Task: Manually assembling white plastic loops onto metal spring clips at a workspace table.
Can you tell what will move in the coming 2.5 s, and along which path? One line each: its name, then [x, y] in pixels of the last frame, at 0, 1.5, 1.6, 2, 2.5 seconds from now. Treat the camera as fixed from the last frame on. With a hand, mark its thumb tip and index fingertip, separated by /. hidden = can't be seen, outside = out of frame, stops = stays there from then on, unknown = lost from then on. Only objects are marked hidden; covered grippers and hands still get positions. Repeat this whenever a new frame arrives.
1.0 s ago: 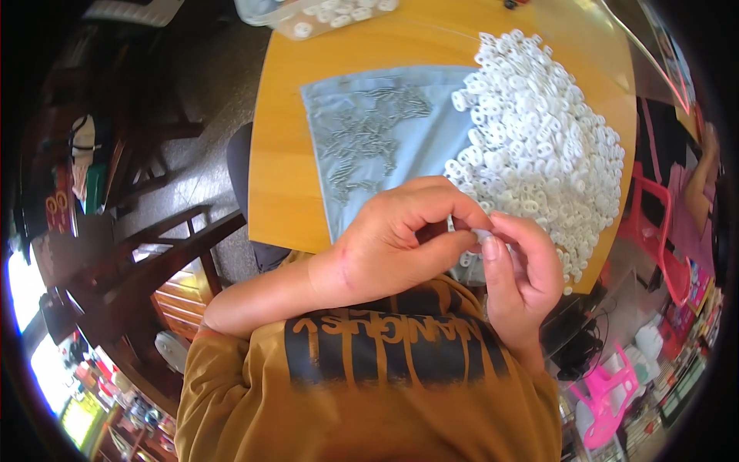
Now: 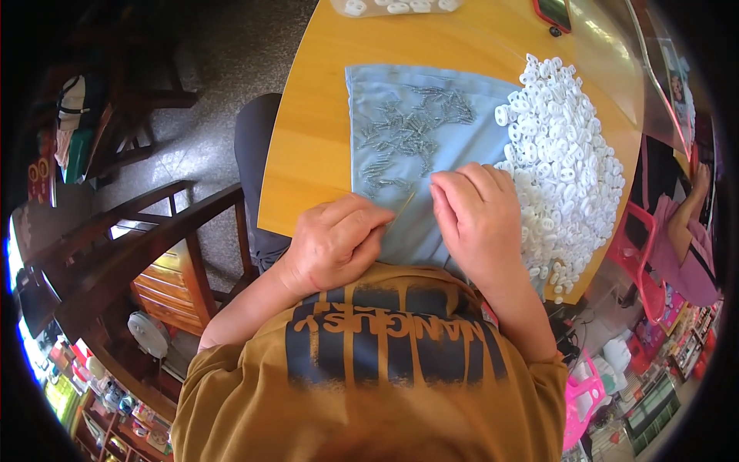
right hand: [441, 190]/[441, 183] [493, 67]/[497, 61] [495, 41]/[494, 33] [478, 30]/[476, 15] [466, 47]/[470, 44]

